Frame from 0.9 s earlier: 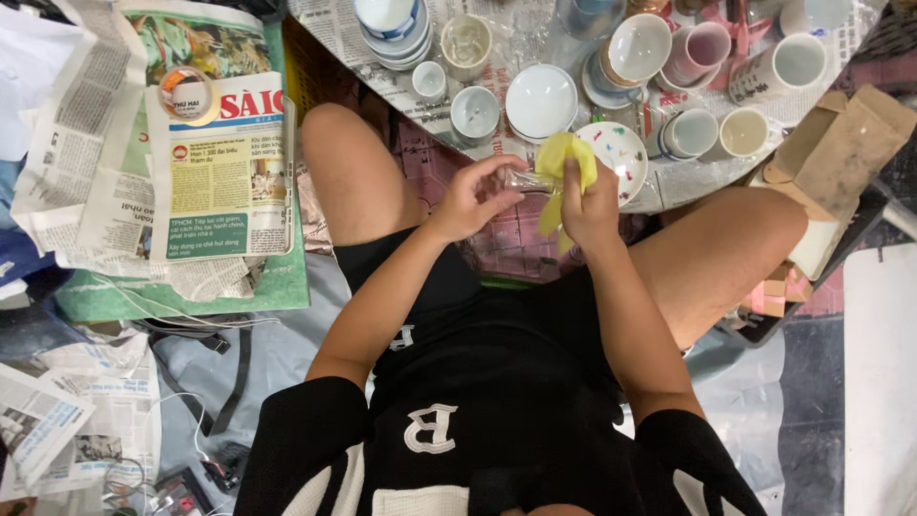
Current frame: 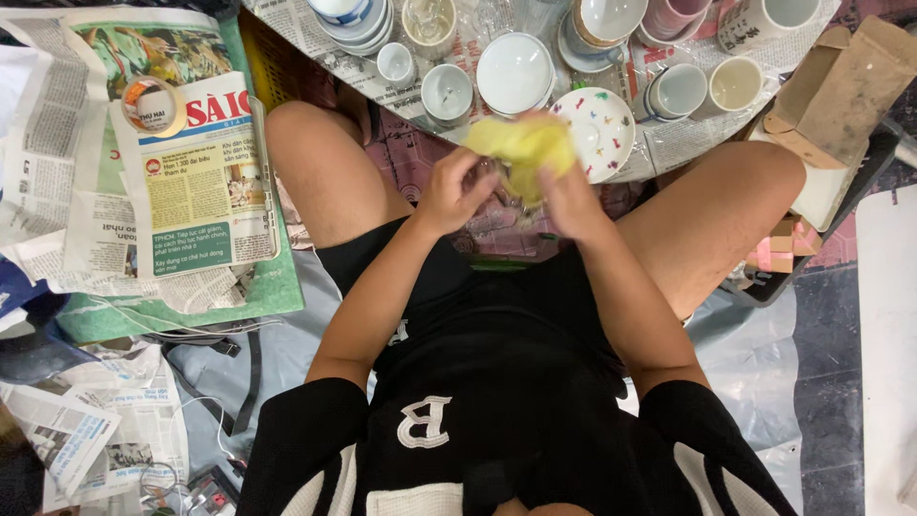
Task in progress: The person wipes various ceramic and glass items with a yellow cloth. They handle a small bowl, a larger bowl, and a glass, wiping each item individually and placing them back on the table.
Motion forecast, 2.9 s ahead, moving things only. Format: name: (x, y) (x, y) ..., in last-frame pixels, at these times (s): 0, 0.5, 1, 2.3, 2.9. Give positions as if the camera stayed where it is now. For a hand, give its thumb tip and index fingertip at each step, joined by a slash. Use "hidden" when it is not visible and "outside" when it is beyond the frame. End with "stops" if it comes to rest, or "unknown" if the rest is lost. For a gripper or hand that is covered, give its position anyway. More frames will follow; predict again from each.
yellow cloth: (521, 149) (490, 187) (509, 244) (520, 172) (494, 152)
small clear glass: (500, 183) (477, 161) hidden (497, 183) (485, 154)
left hand: (496, 179)/(497, 151) (497, 176)/(491, 139) (503, 214)/(492, 186) (477, 162)/(485, 165) (458, 133)/(500, 151)
right hand: (557, 156)/(526, 129) (492, 188)/(501, 158) (506, 224)/(495, 213) (546, 163)/(534, 160) (519, 180)/(510, 129)

